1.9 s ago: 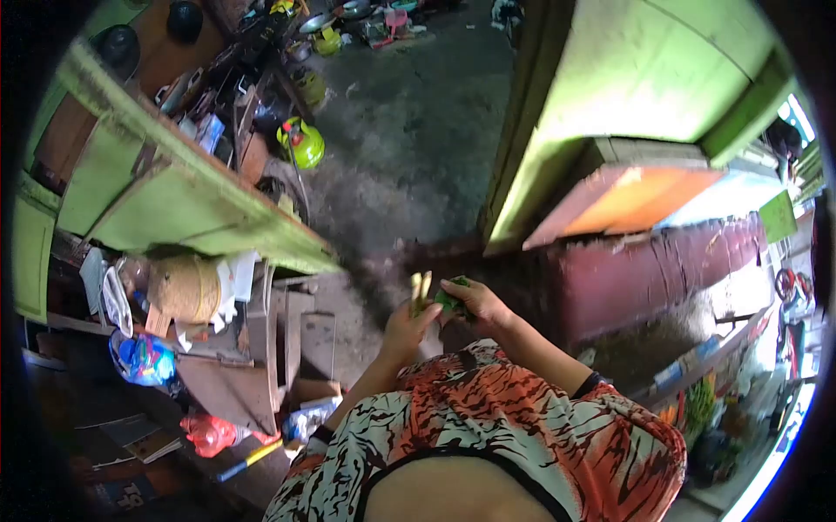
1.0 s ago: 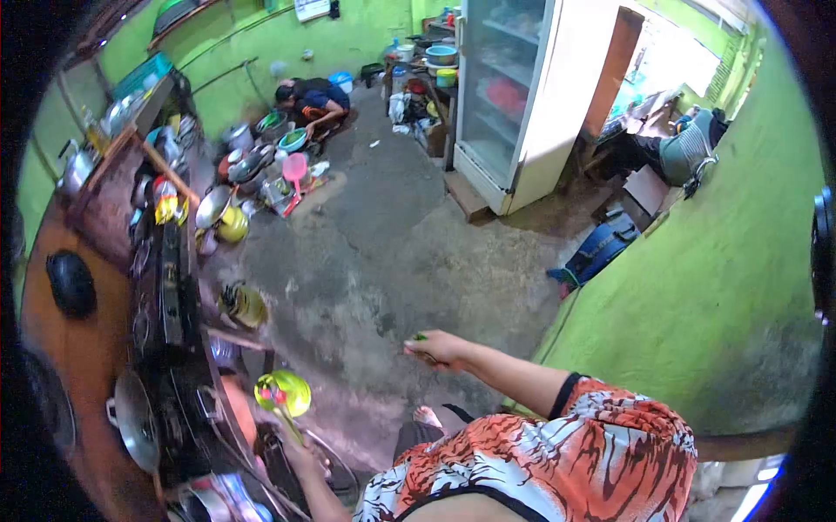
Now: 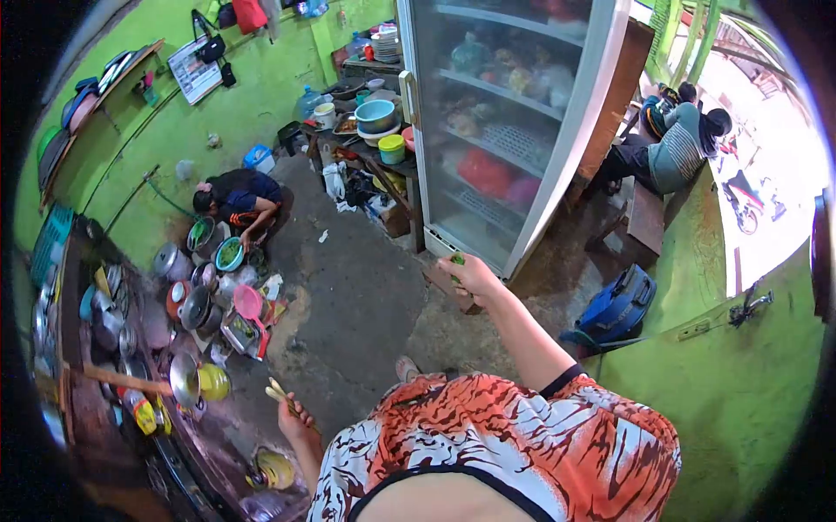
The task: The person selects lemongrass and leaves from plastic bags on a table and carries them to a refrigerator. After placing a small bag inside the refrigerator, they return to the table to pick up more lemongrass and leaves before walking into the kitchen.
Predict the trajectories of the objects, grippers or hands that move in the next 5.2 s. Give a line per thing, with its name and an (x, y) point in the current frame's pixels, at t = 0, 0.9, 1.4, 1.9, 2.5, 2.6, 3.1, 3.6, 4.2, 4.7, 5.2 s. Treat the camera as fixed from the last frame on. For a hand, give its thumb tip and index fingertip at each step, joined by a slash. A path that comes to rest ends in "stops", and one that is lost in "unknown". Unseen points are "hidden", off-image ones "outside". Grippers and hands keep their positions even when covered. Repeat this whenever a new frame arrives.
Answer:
bunch of lemongrass stalks: (283, 398) (241, 203) (243, 148) (263, 174) (357, 181) (374, 187) (420, 187) (416, 139) (379, 136) (394, 137) (450, 96)
handful of green leaves: (458, 269) (414, 99) hidden hidden hidden hidden hidden (507, 255) (508, 67) (541, 65) (491, 98)
glass refrigerator door: (494, 130) (529, 103) (509, 113) (480, 137) (619, 222) (629, 223) (633, 190) stops
small clear plastic bag of herbs: hidden hidden hidden hidden (511, 67) (511, 67) (511, 67) (511, 67) (511, 67) (529, 56) (478, 99)
left hand: (279, 397)/(290, 394) (239, 201)/(248, 206) (245, 150)/(247, 155) (262, 180)/(259, 184) (352, 184)/(351, 188) (371, 192)/(370, 194) (419, 190)/(415, 191) (418, 141)/(415, 149) (385, 138)/(386, 146) (400, 140)/(403, 145) (457, 104)/(459, 105)
right hand: (441, 265)/(443, 270) (405, 101)/(415, 95) (394, 98)/(402, 97) (361, 226)/(391, 222) (546, 404)/(557, 406) (557, 417)/(564, 419) (560, 418)/(564, 419) (497, 256)/(502, 259) (497, 59)/(507, 63) (541, 48)/(541, 54) (488, 86)/(487, 93)

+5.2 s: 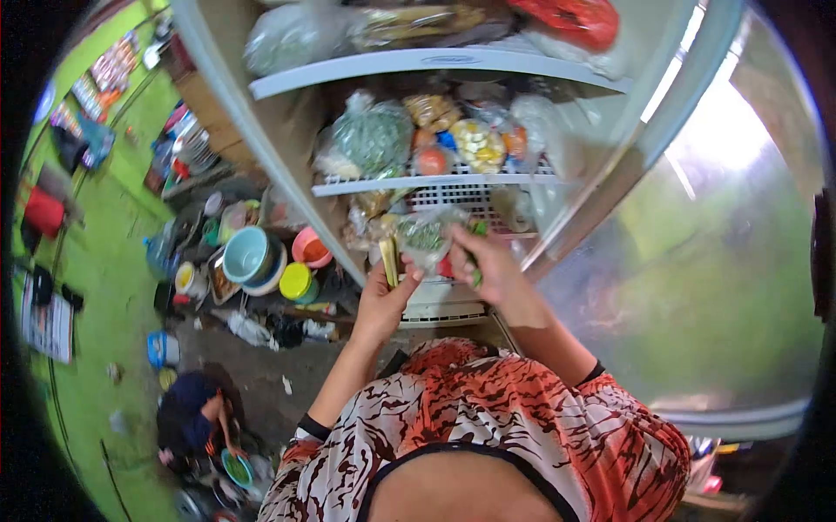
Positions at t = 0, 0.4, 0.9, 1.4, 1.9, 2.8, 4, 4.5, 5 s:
bunch of lemongrass stalks: (389, 261) (435, 292) (394, 375) (387, 458) (348, 424) (195, 376) (604, 496) (669, 466) (723, 444)
handful of green leaves: (477, 252) (506, 331) (723, 462) hidden hidden hidden outside (665, 507) (703, 476)
glass refrigerator door: (686, 261) (686, 261) (735, 361) (709, 312) (702, 389) (440, 178) (464, 144) (464, 144) hidden
small clear plastic bag of herbs: (428, 235) (472, 293) (428, 366) (428, 445) (396, 421) (234, 372) (582, 510) (649, 498) (707, 458)
left hand: (415, 273)/(410, 263) (455, 314)/(453, 308) (413, 390)/(408, 374) (415, 466)/(404, 455) (373, 431)/(366, 426) (211, 377)/(209, 377) (595, 507)/(590, 507) (659, 487)/(659, 476) (716, 459)/(712, 459)
right hand: (456, 230)/(460, 242) (495, 309)/(493, 316) (733, 445)/(729, 437) (685, 399)/(680, 397) (585, 470)/(567, 467) (309, 255)/(330, 243) outside/(594, 517) (670, 496)/(665, 492) (705, 466)/(707, 464)

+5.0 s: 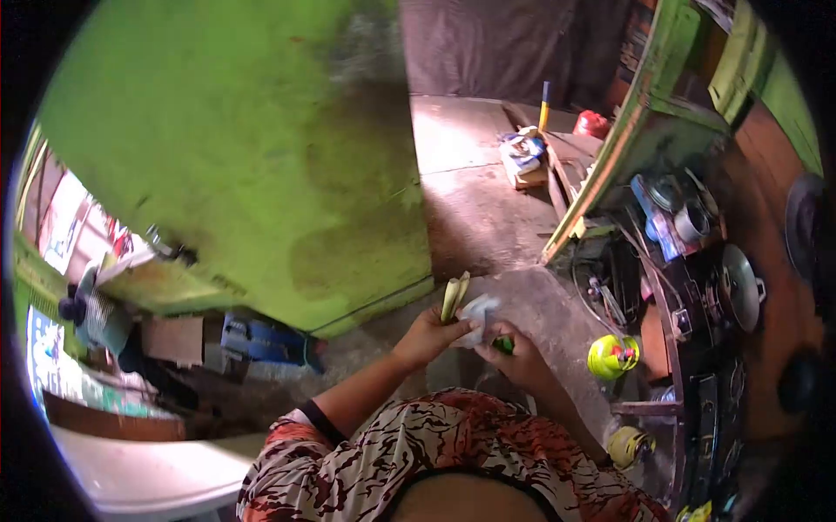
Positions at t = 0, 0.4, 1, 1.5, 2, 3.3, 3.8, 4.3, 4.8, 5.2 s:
bunch of lemongrass stalks: (452, 299) (531, 199) (509, 148) (491, 110) (451, 99) (373, 83) (347, 119) (351, 120) (356, 125) (360, 121)
handful of green leaves: (503, 345) (545, 254) (575, 168) (534, 126) hidden (394, 82) (377, 100) (363, 116) (367, 119) (370, 121)
small clear plastic bag of herbs: (475, 320) (549, 218) (544, 159) (510, 113) (475, 105) (385, 80) (355, 110) (359, 113) (363, 120) (366, 119)
left hand: (475, 323)/(476, 322) (548, 207)/(542, 211) (522, 155)/(522, 157) (503, 112)/(501, 119) (449, 102)/(454, 105) (378, 81)/(383, 80) (350, 114)/(353, 120) (355, 116)/(352, 122) (360, 123)/(358, 127) (363, 120)/(360, 123)
right hand: (481, 346)/(482, 334) (576, 230)/(571, 242) (566, 152)/(568, 161) (525, 115)/(528, 118) (491, 108)/(489, 116) (392, 82)/(394, 81) (361, 105)/(358, 108) (365, 115)/(363, 116) (364, 121)/(364, 123) (371, 121)/(369, 123)

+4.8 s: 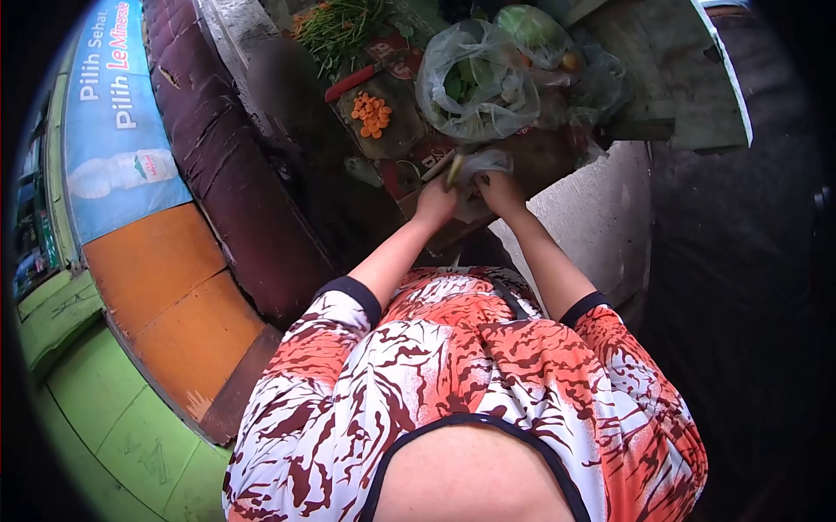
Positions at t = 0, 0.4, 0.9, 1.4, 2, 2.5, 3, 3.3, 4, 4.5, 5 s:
bunch of lemongrass stalks: (453, 171) (458, 191) (467, 199) (448, 202) (463, 178) (443, 213) (439, 223) (434, 227) (417, 211) (417, 203) (428, 225)
handful of green leaves: (490, 184) (486, 195) (504, 188) (522, 206) (516, 193) (490, 214) (485, 232) (481, 242) (462, 242) (470, 246) (480, 250)
small clear plastic bag of herbs: (478, 179) (479, 196) (476, 201) (484, 209) (480, 211) (464, 212) (458, 215) (455, 229) (444, 234) (442, 230) (452, 242)
left hand: (456, 186)/(453, 176) (458, 204)/(452, 193) (473, 218)/(460, 209) (473, 217)/(466, 209) (476, 197)/(471, 198) (449, 226)/(443, 221) (448, 243)/(437, 227) (445, 248)/(431, 234) (427, 228)/(417, 212) (426, 220)/(422, 214) (442, 245)/(424, 228)
right hand: (478, 182)/(479, 177) (483, 202)/(481, 192) (491, 192)/(490, 189) (506, 198)/(507, 201) (501, 193)/(502, 187) (476, 221)/(479, 218) (456, 230)/(458, 225) (468, 230)/(469, 234) (451, 232)/(445, 233) (445, 227)/(446, 220) (462, 234)/(468, 238)

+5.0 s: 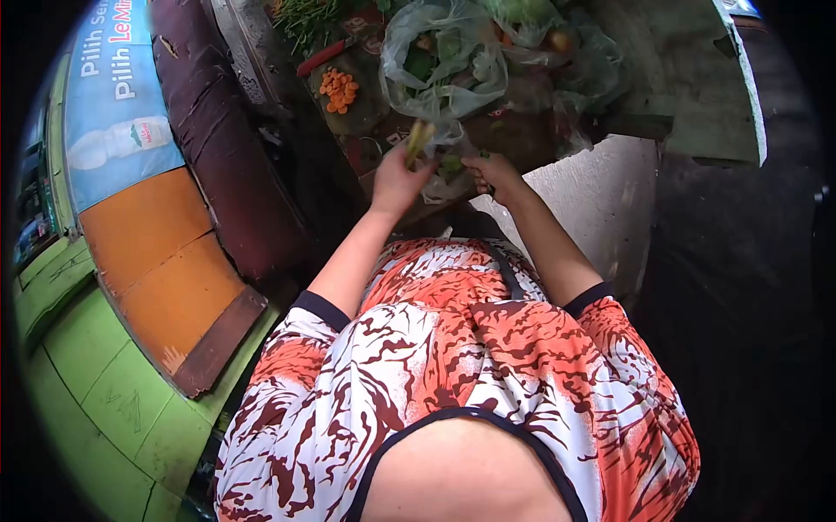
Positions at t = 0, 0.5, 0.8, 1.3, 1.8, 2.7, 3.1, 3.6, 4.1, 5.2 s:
bunch of lemongrass stalks: (417, 144) (407, 150) (397, 159) (381, 176) (370, 170) (369, 179) (368, 183) (366, 184) (367, 186) (377, 185)
handful of green leaves: (486, 179) (499, 131) (503, 130) (470, 170) hidden hidden hidden hidden hidden (427, 192)
small clear plastic bag of herbs: (447, 162) (435, 166) (429, 167) (415, 179) (391, 192) (386, 209) (386, 211) (383, 210) (384, 213) (385, 219)
left hand: (434, 165)/(414, 150) (418, 167)/(407, 161) (414, 174)/(406, 172) (399, 182)/(399, 183) (373, 187)/(370, 175) (377, 201)/(376, 190) (377, 203)/(378, 196) (378, 204)/(376, 196) (380, 205)/(378, 198) (388, 206)/(386, 200)
right hand: (463, 160)/(471, 164) (491, 135)/(494, 124) (496, 133)/(497, 125) (441, 150)/(447, 162) (414, 191)/(399, 175) (401, 197)/(393, 188) (404, 193)/(404, 187) (396, 196)/(398, 186) (396, 202)/(397, 193) (395, 174)/(405, 178)

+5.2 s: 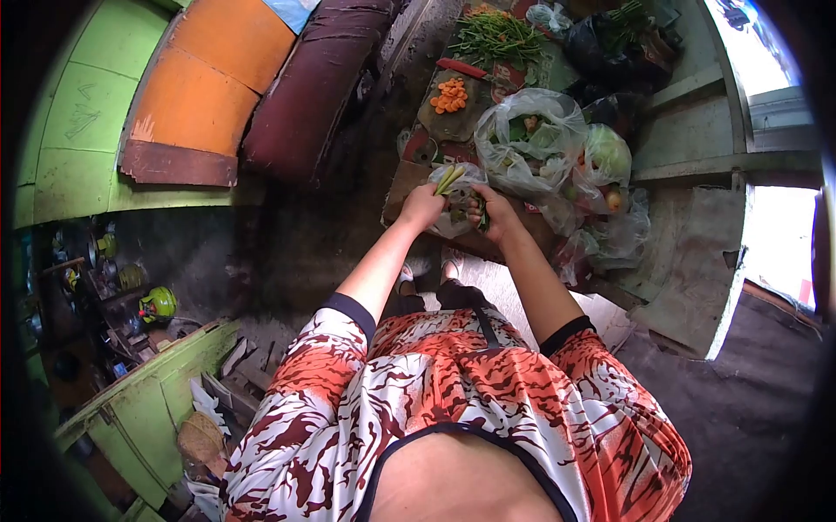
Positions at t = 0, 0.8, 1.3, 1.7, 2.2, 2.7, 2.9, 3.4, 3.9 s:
bunch of lemongrass stalks: (448, 180) (294, 232) (194, 293) (176, 356) (136, 323) (99, 254) (97, 209) (101, 194) (98, 149)
handful of green leaves: (482, 213) (319, 249) (212, 281) (148, 255) (102, 245) (112, 183) (119, 155) (108, 107) (108, 94)
small clear plastic bag of herbs: (456, 200) (404, 215) hidden hidden hidden hidden hidden hidden hidden
left hand: (443, 199)/(442, 195) (290, 254)/(288, 238) (197, 304)/(208, 303) (176, 353)/(178, 350) (132, 317)/(142, 322) (96, 252)/(103, 254) (95, 207)/(100, 210) (100, 189)/(104, 197) (97, 147)/(99, 153)
right hand: (474, 183)/(477, 192) (295, 238)/(295, 244) (203, 283)/(208, 285) (143, 261)/(148, 262) (99, 248)/(101, 250) (111, 183)/(114, 184) (119, 153)/(121, 154) (105, 108)/(107, 109) (108, 92)/(108, 93)

